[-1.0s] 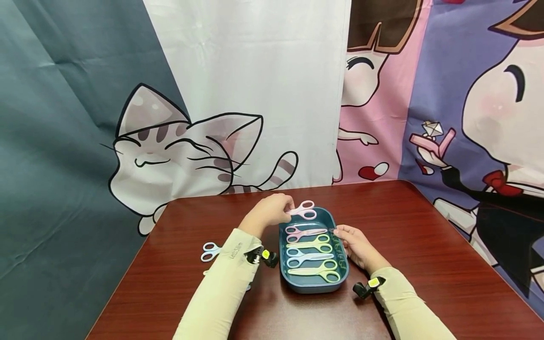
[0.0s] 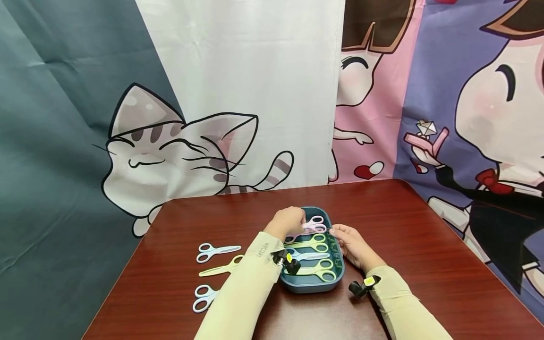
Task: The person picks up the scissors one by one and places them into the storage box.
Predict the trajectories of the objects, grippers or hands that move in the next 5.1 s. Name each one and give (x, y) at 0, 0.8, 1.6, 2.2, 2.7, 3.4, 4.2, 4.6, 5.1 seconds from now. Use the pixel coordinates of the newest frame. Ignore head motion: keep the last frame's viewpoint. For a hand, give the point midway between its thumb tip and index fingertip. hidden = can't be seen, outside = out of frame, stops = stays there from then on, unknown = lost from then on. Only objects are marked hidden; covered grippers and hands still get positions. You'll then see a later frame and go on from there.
light blue scissors: (216, 251) (216, 251) (216, 251) (216, 251) (216, 251) (216, 251) (220, 249) (219, 247) (225, 241)
left hand: (302, 229) (301, 234) (300, 234) (297, 217) (265, 221) (226, 234) (219, 252) (219, 252) (223, 246)

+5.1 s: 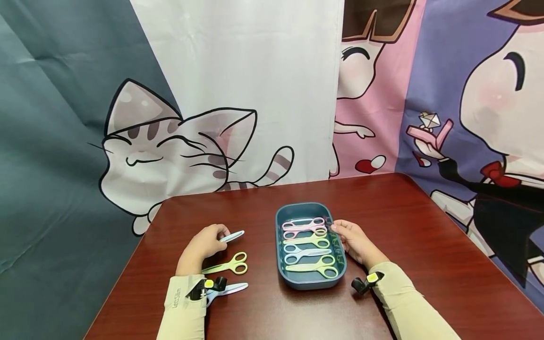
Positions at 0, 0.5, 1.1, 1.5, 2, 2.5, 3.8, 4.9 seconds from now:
light blue scissors: (224, 240) (245, 234) (281, 222) (302, 222) (308, 232) (309, 234) (310, 236) (306, 237)
left hand: (223, 243) (244, 237) (282, 225) (302, 226) (306, 236) (307, 237) (307, 239) (240, 248)

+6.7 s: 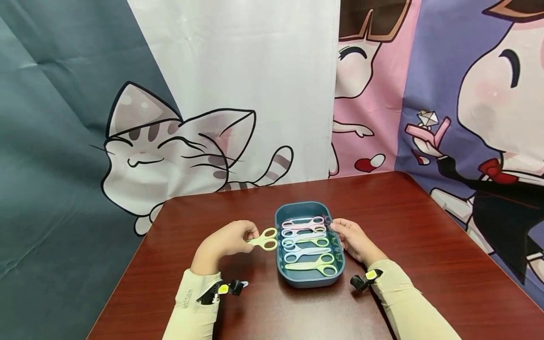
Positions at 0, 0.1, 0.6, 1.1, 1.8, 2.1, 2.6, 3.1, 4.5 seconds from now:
light green scissors: (258, 241) (264, 237) (291, 237) (302, 239) (313, 244) stops
left hand: (251, 245) (256, 242) (283, 239) (296, 242) (306, 246) (305, 246) (303, 249) (305, 249) (234, 290)

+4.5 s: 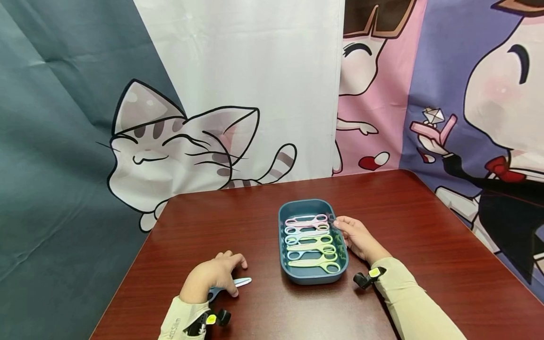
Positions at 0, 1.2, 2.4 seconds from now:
light blue scissors: (227, 286) (250, 263) (321, 250)
left hand: (238, 286) (250, 263) (316, 250)

